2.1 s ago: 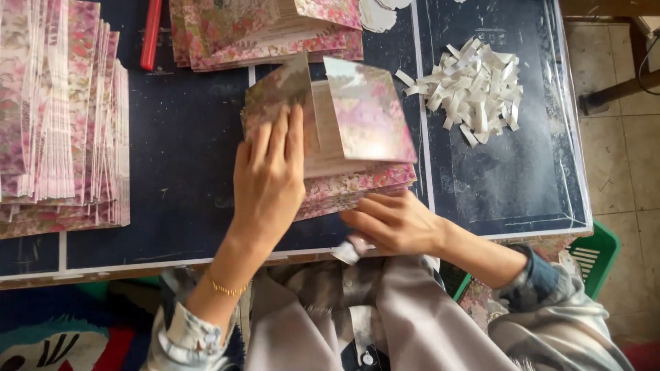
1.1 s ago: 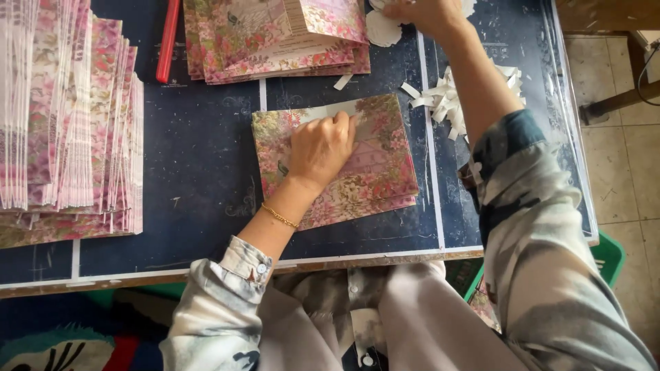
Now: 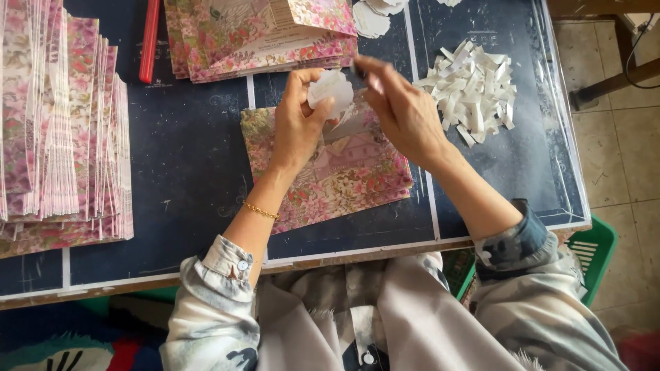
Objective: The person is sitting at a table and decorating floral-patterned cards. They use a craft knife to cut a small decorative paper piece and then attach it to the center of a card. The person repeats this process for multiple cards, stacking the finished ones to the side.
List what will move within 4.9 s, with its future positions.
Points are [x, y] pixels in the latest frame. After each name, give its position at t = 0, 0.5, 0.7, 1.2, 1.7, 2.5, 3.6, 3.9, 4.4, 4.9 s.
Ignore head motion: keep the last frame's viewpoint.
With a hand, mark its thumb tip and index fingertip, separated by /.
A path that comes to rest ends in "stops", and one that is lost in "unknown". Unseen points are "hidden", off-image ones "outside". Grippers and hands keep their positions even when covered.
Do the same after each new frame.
pink craft knife: [369, 80] [368, 92] [368, 97] [367, 108] [343, 125] [348, 117] [339, 120] [328, 130] [334, 204] [411, 228]
floral gatefold card: [268, 27] [268, 27] [268, 27] [268, 27] [268, 27] [268, 27] [268, 27] [268, 27] [273, 34] [331, 144]
gold-bordered paper label: [330, 94] [344, 99] [341, 94] [339, 130] [323, 148] [323, 147] [322, 148] [319, 150] [322, 152] hidden
left hand: [333, 96]/[324, 78] [342, 112]/[339, 74] [346, 110]/[332, 69] [300, 75]/[306, 72] [299, 80]/[301, 64] [293, 135]/[295, 99] [308, 156]/[303, 114] [304, 155]/[303, 117] [236, 43]/outside [296, 189]/[307, 156]
right hand: [368, 91]/[360, 70] [417, 70]/[414, 55] [422, 84]/[439, 80] [358, 117]/[371, 125] [337, 136]/[360, 136] [333, 137]/[331, 128] [330, 142]/[330, 131] [336, 148]/[332, 135] [332, 197]/[326, 176] [394, 222]/[377, 204]

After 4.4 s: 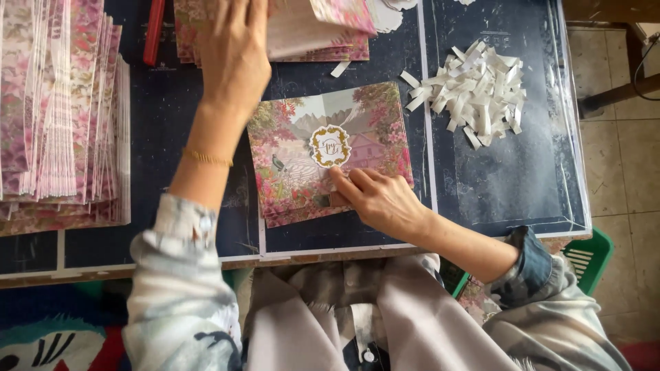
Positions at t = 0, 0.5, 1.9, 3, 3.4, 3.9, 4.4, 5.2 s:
pink craft knife: [338, 199] [416, 227] [400, 52] [392, 76] [408, 76] [391, 98] [369, 116] [366, 123]
floral gatefold card: [289, 19] [341, 135] [333, 151] [333, 151] [333, 151] [333, 151] [326, 147] [325, 148]
gold-bordered paper label: hidden hidden [366, 68] [362, 71] [371, 74] [360, 106] [339, 138] [336, 143]
left hand: [247, 28]/outside [301, 182]/[315, 148] [357, 89]/[346, 105] [349, 91]/[358, 103] [330, 78]/[342, 86] [305, 82]/[315, 77] [308, 124]/[313, 105] [308, 124]/[311, 108]
right hand: [336, 191]/[331, 170] [399, 220]/[383, 201] [377, 71]/[385, 57] [375, 96]/[390, 75] [397, 79]/[408, 90] [371, 109]/[376, 112] [352, 133]/[362, 130] [347, 141]/[349, 123]

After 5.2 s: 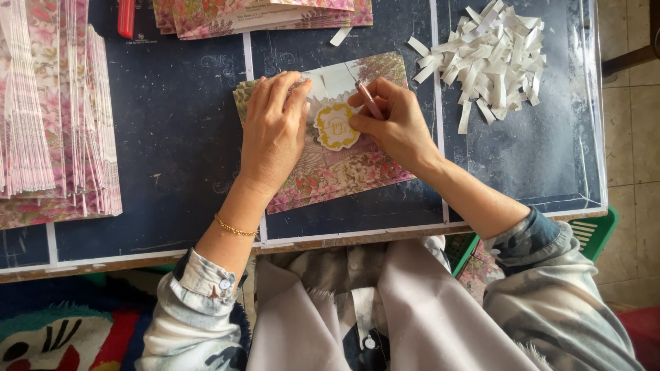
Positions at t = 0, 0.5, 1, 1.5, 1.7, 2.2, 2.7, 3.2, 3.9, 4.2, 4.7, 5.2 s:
pink craft knife: [369, 101] [363, 101] [353, 104] [348, 105] [349, 103] [335, 155] [348, 193] [383, 146] [400, 53] [408, 6] [341, 67] [346, 72]
floral gatefold card: [264, 8] [264, 8] [264, 8] [264, 8] [264, 8] [264, 8] [327, 75] [331, 133] [336, 132] [332, 142] stops
gold-bordered paper label: hidden hidden hidden hidden hidden hidden hidden hidden outside [383, 51] [325, 47] [340, 49]
left hand: [306, 103]/[309, 85] [316, 110]/[312, 85] [322, 120]/[313, 86] [322, 122]/[314, 86] [321, 122]/[313, 87] [259, 36]/[259, 5] [282, 89]/[294, 43] [347, 191]/[338, 148] [363, 94]/[345, 114] [357, 79]/[352, 67] [327, 60]/[329, 65] [340, 64]/[340, 75]
right hand: [349, 122]/[350, 102] [347, 122]/[349, 107] [350, 123]/[356, 112] [347, 125]/[356, 112] [348, 126]/[358, 112] [348, 147]/[339, 133] [354, 178]/[340, 157] [383, 151]/[385, 143] outside [405, 26]/[409, 20] [351, 67]/[335, 32] [374, 74]/[354, 33]

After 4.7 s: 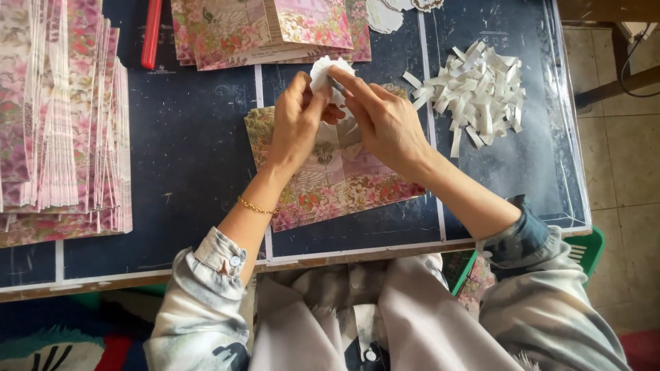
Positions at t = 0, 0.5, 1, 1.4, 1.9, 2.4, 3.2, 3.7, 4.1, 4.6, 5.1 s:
pink craft knife: [344, 95] [349, 99] [354, 104] [358, 108] [354, 116] [350, 124] [373, 124] [365, 130] [364, 128] [356, 126] [419, 122]
gold-bordered paper label: [331, 78] [345, 79] [353, 84] [361, 88] [362, 100] [355, 94] [343, 148] stops
left hand: [333, 89]/[333, 93] [345, 92]/[345, 102] [349, 97]/[348, 109] [350, 110]/[354, 114] [360, 110]/[362, 109] [350, 108]/[345, 121] [308, 136]/[319, 118] [323, 154]/[323, 119] [323, 155]/[322, 118] [326, 163]/[330, 130] [325, 204]/[338, 177]
right hand: [353, 95]/[340, 66] [374, 102]/[357, 67] [380, 102]/[362, 73] [358, 118]/[351, 84] [385, 98]/[375, 70] [351, 123]/[360, 110] [353, 146]/[361, 138] [353, 146]/[360, 138] [351, 144]/[353, 134] [353, 148]/[353, 132] [395, 134]/[410, 116]

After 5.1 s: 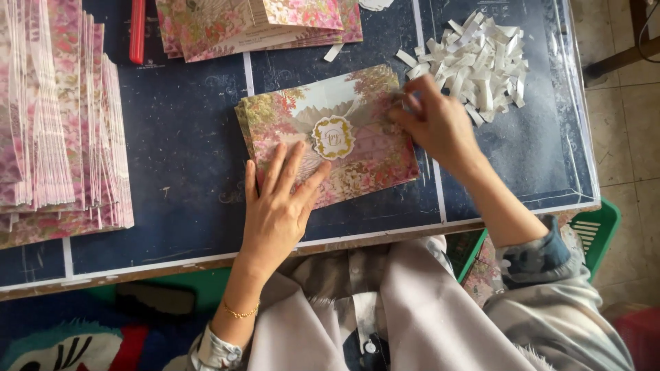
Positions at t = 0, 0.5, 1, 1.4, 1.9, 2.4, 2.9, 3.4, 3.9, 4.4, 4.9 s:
pink craft knife: [412, 103] [456, 131] stops
floral gatefold card: [329, 139] [326, 140] [331, 139] [326, 195] [255, 178] [185, 155] [170, 144] [195, 142] [171, 141] [127, 138] [105, 128]
stack of decorated floral cards: [329, 142] [328, 143] [334, 135] [328, 149] [254, 180] [181, 157] [164, 146] [189, 144] [167, 142] [125, 138] [105, 128]
gold-bordered paper label: [333, 137] [331, 138] [337, 143] [302, 154] [259, 168] [179, 147] [168, 136] [191, 138] [165, 138] [120, 134] [99, 124]
large pile of floral cards: [60, 122] [60, 122] [60, 122] [60, 122] [60, 122] [60, 122] [60, 122] outside outside outside outside
left hand: [318, 192]/[330, 164] [277, 183]/[238, 141] [297, 179]/[279, 150] [296, 207]/[243, 150] [238, 222]/[228, 211] [203, 217]/[212, 199] [183, 245]/[198, 234] [69, 274]/[70, 244] [73, 268]/[60, 235] [33, 259]/[27, 228] [26, 253]/[16, 231]
right hand: [388, 117]/[403, 97] [389, 153]/[406, 120] [389, 152]/[418, 87] [375, 174]/[377, 125] [346, 150]/[344, 125] [282, 205]/[264, 147] [231, 158]/[238, 108] [250, 142]/[249, 101] [224, 138]/[221, 96] [185, 132]/[175, 90] [167, 122]/[153, 77]

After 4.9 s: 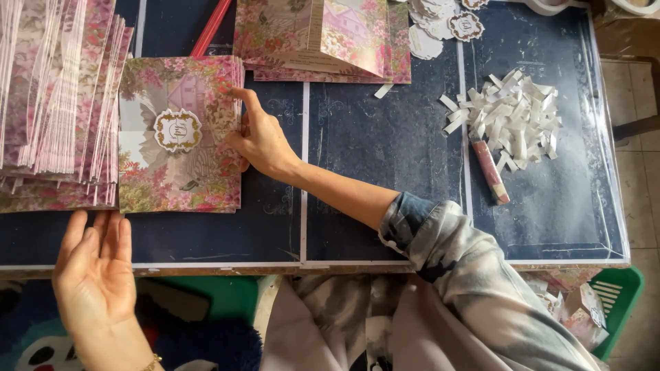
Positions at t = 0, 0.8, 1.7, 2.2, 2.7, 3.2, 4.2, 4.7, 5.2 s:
pink craft knife: [490, 172] [485, 133] [458, 113] [411, 170] [372, 158] hidden hidden [371, 171] [425, 152]
floral gatefold card: [179, 134] [197, 132] stops
large pile of floral cards: [57, 108] [101, 106] stops
floral gatefold card: [313, 29] [307, 25] [361, 171] [352, 173] [360, 177] [356, 191] [346, 193] [351, 189] [356, 183]
bundle of folded floral cards: hidden hidden hidden hidden hidden outside outside [348, 13] [354, 3]
left hand: [92, 236]/[83, 215] [295, 73]/[304, 20] [325, 175]/[327, 113] [385, 221]/[368, 162] [368, 185]/[361, 183] outside outside outside outside
right hand: [234, 135]/[229, 95] [496, 152]/[487, 122] [448, 136]/[457, 105] [402, 183]/[406, 155] [380, 177]/[370, 146] [398, 168]/[381, 143] [388, 173]/[369, 145] [392, 165]/[382, 145] [429, 159]/[429, 138]

